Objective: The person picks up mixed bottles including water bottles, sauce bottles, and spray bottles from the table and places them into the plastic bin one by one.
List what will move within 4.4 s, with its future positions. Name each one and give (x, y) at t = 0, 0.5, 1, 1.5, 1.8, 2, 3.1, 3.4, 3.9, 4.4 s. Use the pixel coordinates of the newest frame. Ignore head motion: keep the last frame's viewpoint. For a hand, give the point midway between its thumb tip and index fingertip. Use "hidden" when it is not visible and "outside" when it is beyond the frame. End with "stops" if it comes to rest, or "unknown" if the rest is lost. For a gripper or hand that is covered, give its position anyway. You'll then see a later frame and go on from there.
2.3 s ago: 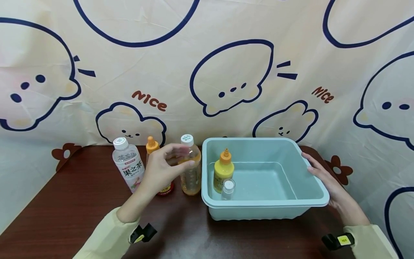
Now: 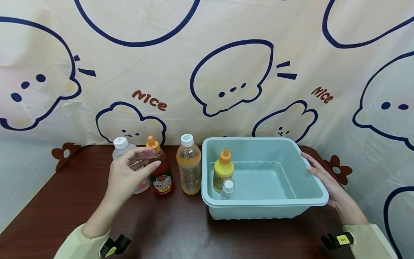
left hand: (151, 156) (146, 156) (138, 155) (129, 153) (125, 152) (123, 151) (110, 146) (108, 144) stops

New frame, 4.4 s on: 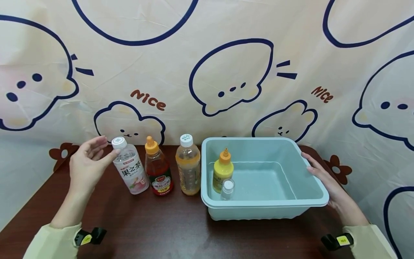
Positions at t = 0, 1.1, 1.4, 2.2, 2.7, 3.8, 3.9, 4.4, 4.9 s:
clear peach tea bottle with white cap and pink-white label: (129, 166) (129, 166) (129, 166) (131, 166) (129, 167) (125, 171) (125, 172) (126, 174) (128, 176)
left hand: (106, 142) (113, 140) (114, 140) (117, 139) (116, 140) (111, 142) (111, 142) (113, 143) (115, 144)

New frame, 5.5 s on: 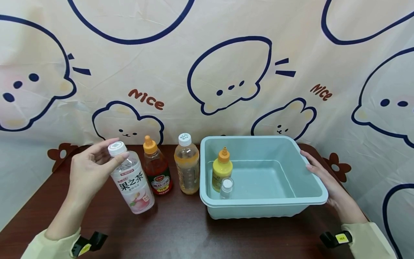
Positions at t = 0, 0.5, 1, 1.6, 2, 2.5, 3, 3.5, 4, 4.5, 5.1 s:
clear peach tea bottle with white cap and pink-white label: (131, 179) (134, 180) (137, 180) (141, 179) (145, 177) (147, 176) (149, 173) (151, 170) (155, 165) (158, 161) (163, 156)
left hand: (118, 146) (121, 147) (125, 148) (131, 146) (134, 145) (137, 143) (139, 140) (140, 135) (143, 131) (146, 126) (150, 119)

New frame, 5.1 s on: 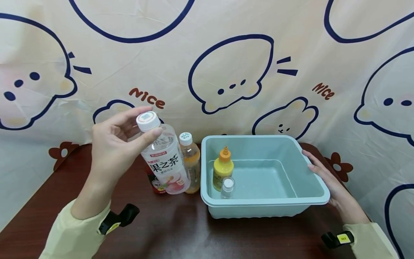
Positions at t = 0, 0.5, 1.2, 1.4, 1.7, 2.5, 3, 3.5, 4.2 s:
clear peach tea bottle with white cap and pink-white label: (164, 155) (169, 151) (183, 148) (187, 148) (196, 147) (215, 147) (227, 147) (237, 147) (250, 148)
left hand: (150, 118) (155, 112) (172, 109) (178, 109) (186, 109) (210, 111) (225, 111) (238, 113) (253, 116)

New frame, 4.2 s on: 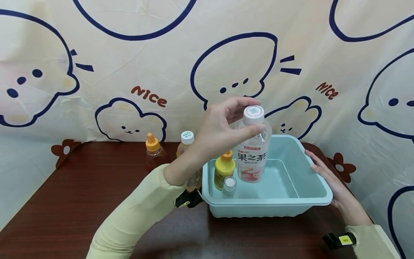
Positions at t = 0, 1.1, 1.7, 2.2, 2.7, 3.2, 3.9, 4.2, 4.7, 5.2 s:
clear peach tea bottle with white cap and pink-white label: (253, 147) (252, 147) (253, 149) (252, 150) (249, 151) (249, 153) (248, 153) (247, 154) (246, 155) (247, 159)
left hand: (257, 116) (256, 119) (257, 122) (256, 125) (255, 128) (255, 132) (253, 133) (250, 133) (249, 135) (250, 138)

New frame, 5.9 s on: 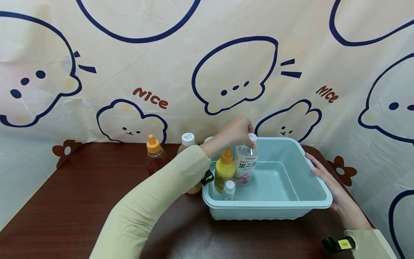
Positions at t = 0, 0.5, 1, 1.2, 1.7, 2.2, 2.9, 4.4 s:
left hand: (248, 143) (249, 140) (247, 135) (245, 135) (242, 132) (237, 128) (227, 124) (196, 118)

